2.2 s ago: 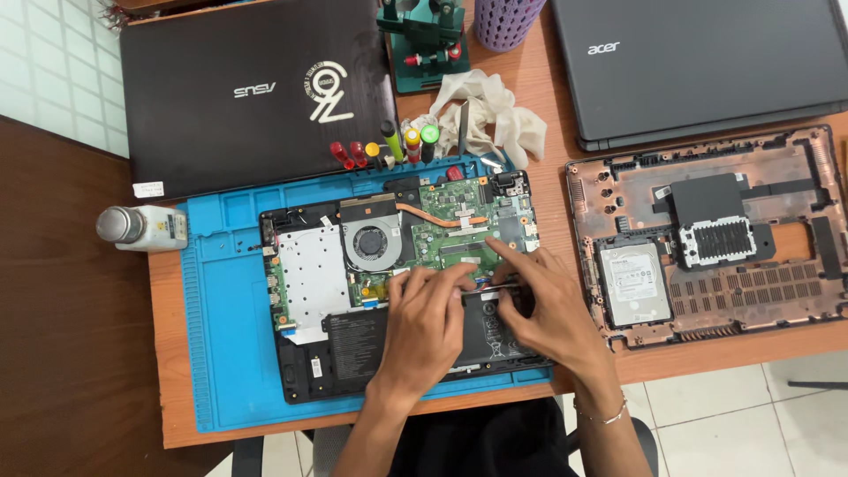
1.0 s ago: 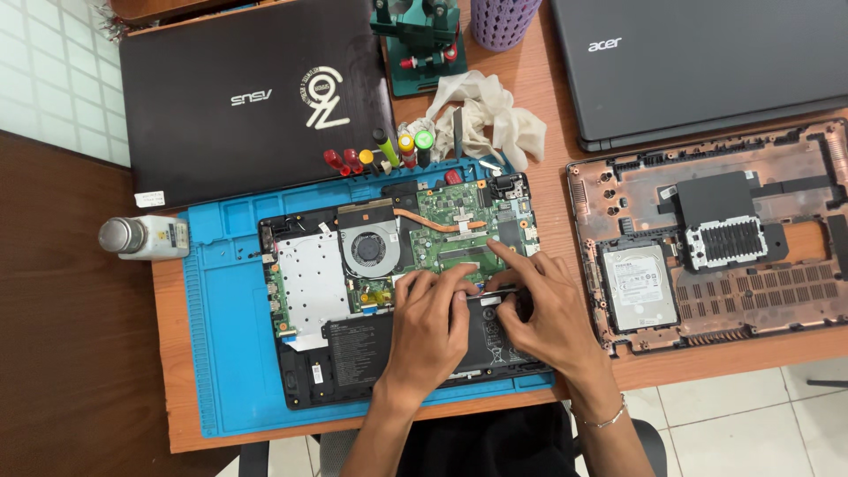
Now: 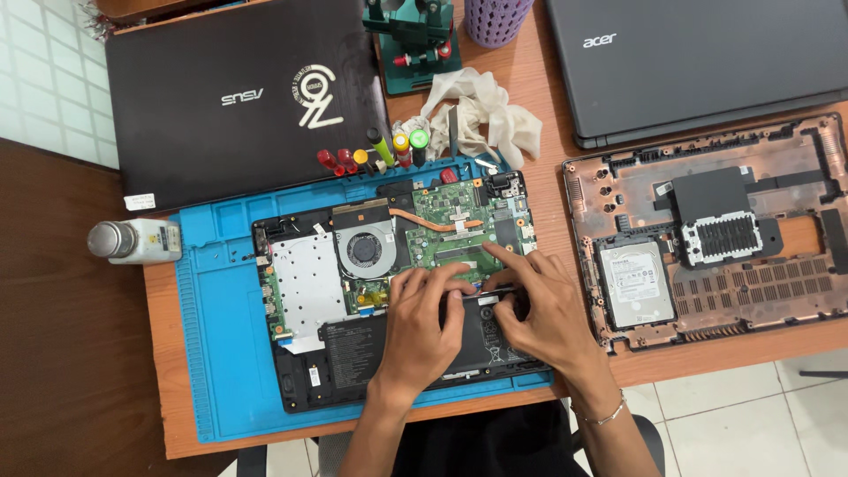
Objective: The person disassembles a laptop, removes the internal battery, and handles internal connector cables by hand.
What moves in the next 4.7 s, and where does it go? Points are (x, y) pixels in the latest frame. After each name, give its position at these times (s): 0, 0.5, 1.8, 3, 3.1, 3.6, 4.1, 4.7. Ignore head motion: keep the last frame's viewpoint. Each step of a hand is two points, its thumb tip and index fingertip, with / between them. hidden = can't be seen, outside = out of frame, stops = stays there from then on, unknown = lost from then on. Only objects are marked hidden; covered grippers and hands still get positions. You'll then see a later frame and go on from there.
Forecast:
black laptop battery: (470, 341) (470, 341) (470, 341) (470, 341) (470, 341) (470, 341) (470, 341) (428, 344)
left hand: (458, 290)/(466, 266) (457, 292)/(467, 266) (457, 291)/(469, 265) (458, 293)/(468, 271) (459, 293)/(469, 271) (413, 309)/(415, 285) (377, 382)/(347, 315) (371, 405)/(335, 316)
right hand: (509, 296)/(490, 238) (510, 297)/(491, 239) (508, 299)/(485, 247) (516, 295)/(503, 240) (514, 295)/(502, 243) (499, 316)/(496, 280) (507, 377)/(508, 281) (503, 374)/(509, 285)

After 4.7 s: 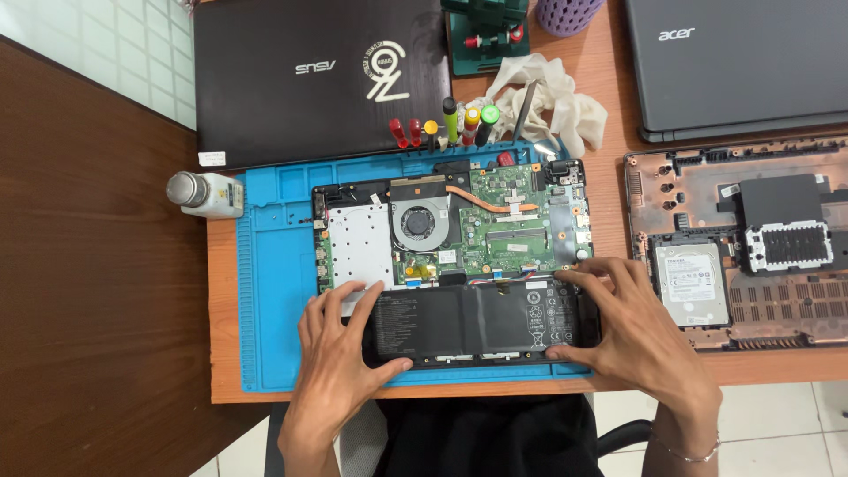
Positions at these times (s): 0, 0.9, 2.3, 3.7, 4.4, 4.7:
black laptop battery: (473, 321) (469, 321) (472, 305) (777, 286) stops
left hand: (409, 375)/(381, 286) (407, 370)/(377, 286) (373, 306)/(360, 276) (686, 272)/(678, 246) (692, 264)/(682, 242) (691, 262)/(679, 239)
right hand: (544, 359)/(557, 272) (546, 355)/(561, 273) (591, 289)/(590, 262) outside outside outside

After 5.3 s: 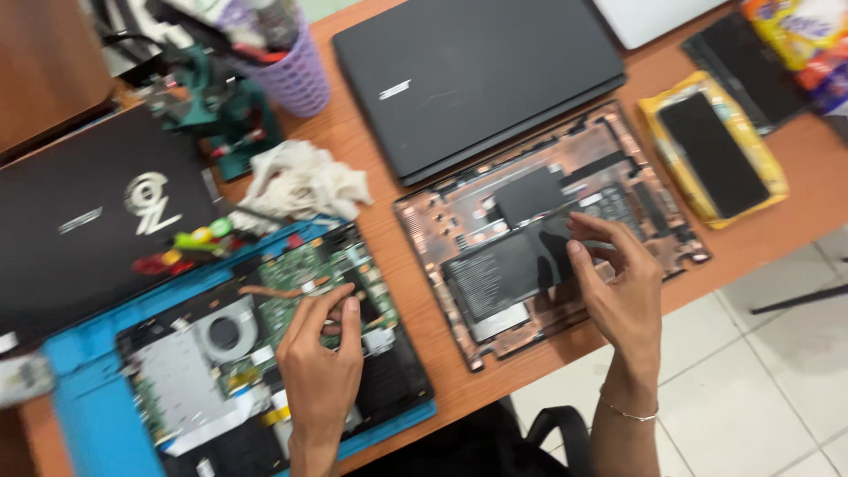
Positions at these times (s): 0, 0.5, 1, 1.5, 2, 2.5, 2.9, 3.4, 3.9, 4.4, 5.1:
left hand: (350, 302)/(347, 290) (226, 394)/(227, 394) (209, 425)/(211, 417) (252, 408)/(244, 388) (260, 392)/(255, 373) (259, 389)/(254, 370) (266, 385)/(262, 367) (266, 385)/(262, 371) (263, 400)/(260, 393) (262, 403)/(256, 386) (272, 396)/(254, 370)
right hand: (573, 242)/(575, 214) (389, 316)/(383, 284) (317, 379)/(310, 354) (290, 379)/(276, 353) (286, 379)/(281, 365) (285, 381)/(283, 371) (289, 379)/(285, 371) (286, 380)/(284, 371) (293, 388)/(288, 372) (308, 405)/(296, 389) (324, 385)/(320, 367)

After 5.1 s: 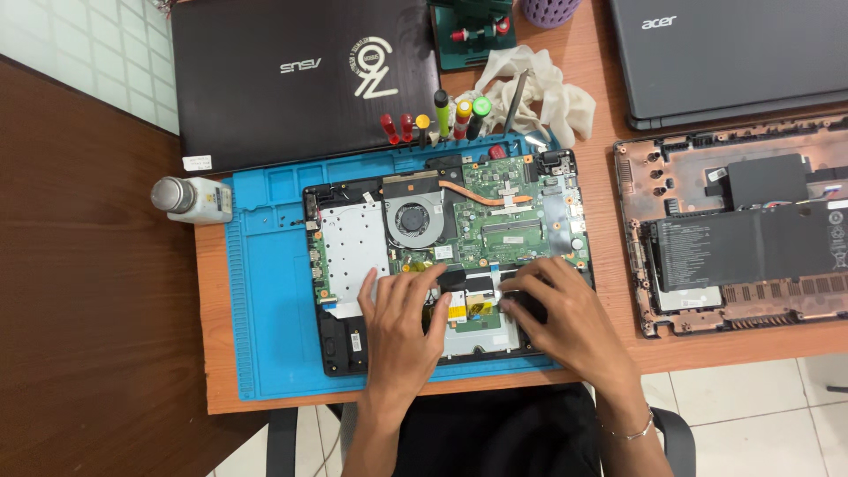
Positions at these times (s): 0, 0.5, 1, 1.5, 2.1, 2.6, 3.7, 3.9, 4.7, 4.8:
left hand: (447, 298)/(441, 266) (485, 296)/(485, 274) (484, 273)/(493, 259) (481, 269)/(484, 268) (478, 268)/(477, 273) (482, 270)/(479, 274) (486, 288)/(491, 275) (487, 290)/(494, 274) (481, 294)/(486, 280) (471, 290)/(476, 274)
right hand: (504, 306)/(506, 287) (512, 293)/(509, 272) (521, 281)/(517, 265) (522, 280)/(519, 264) (523, 281)/(519, 264) (522, 280)/(518, 263) (520, 290)/(511, 272) stops

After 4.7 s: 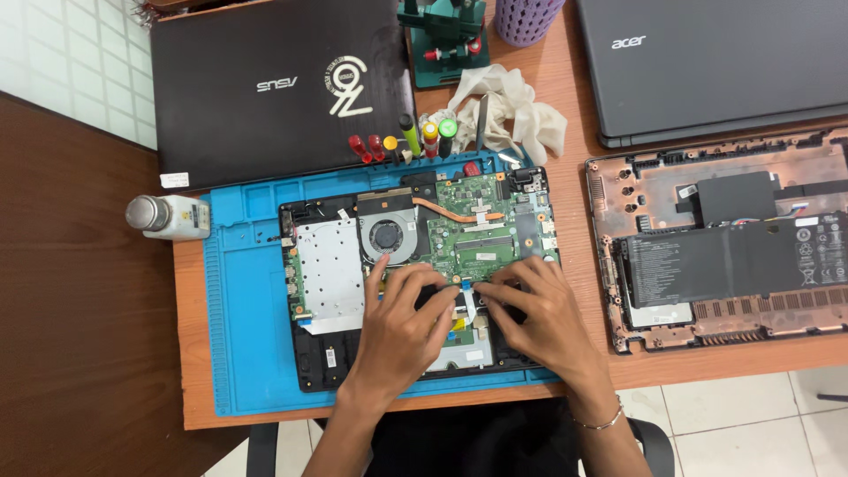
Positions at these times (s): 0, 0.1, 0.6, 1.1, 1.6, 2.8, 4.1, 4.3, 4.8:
white V-shaped ribbon cable with blue ends: (470, 309) (472, 310) (474, 302) (474, 314) (484, 318) (504, 317) (675, 281) (675, 280) (668, 282)
left hand: (448, 307)/(453, 293) (438, 304)/(443, 288) (419, 325)/(417, 299) (431, 326)/(430, 305) (471, 332)/(471, 314) (485, 328)/(481, 319) (672, 271)/(669, 263) (671, 271)/(668, 261) (618, 264)/(623, 253)
right hand: (488, 303)/(478, 285) (487, 302)/(478, 284) (468, 336)/(463, 311) (477, 331)/(474, 316) (494, 328)/(493, 301) (524, 294)/(526, 284) (714, 269)/(722, 257) (716, 271)/(723, 253) (699, 274)/(713, 252)

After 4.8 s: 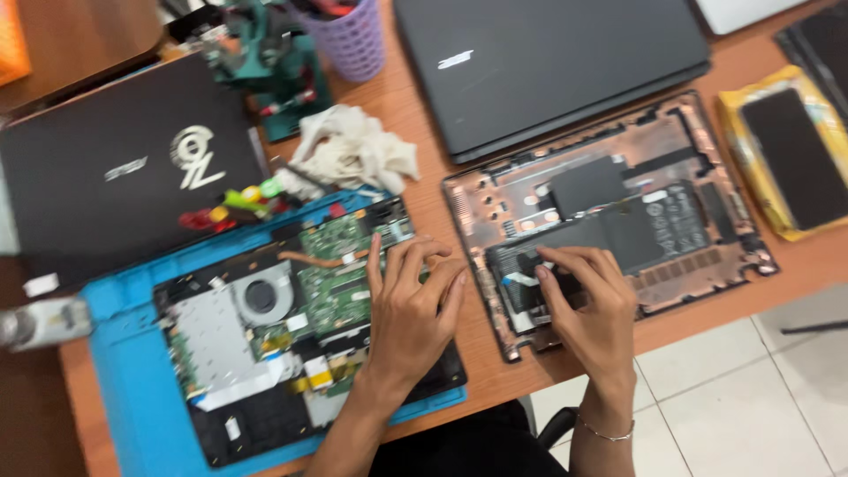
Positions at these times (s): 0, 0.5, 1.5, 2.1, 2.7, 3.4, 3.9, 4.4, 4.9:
left hand: (460, 279)/(461, 267) (302, 347)/(306, 332) (250, 376)/(245, 356) (252, 366)/(258, 344) (259, 362)/(261, 349) (263, 362)/(267, 355) (266, 361)/(270, 353) (274, 359)/(276, 354) (244, 372)/(236, 355)
right hand: (539, 270)/(543, 247) (405, 319)/(398, 291) (297, 375)/(278, 338) (286, 365)/(269, 333) (293, 362)/(271, 332) (294, 359)/(274, 333) (297, 358)/(277, 332) (299, 360)/(277, 331) (294, 373)/(286, 361)

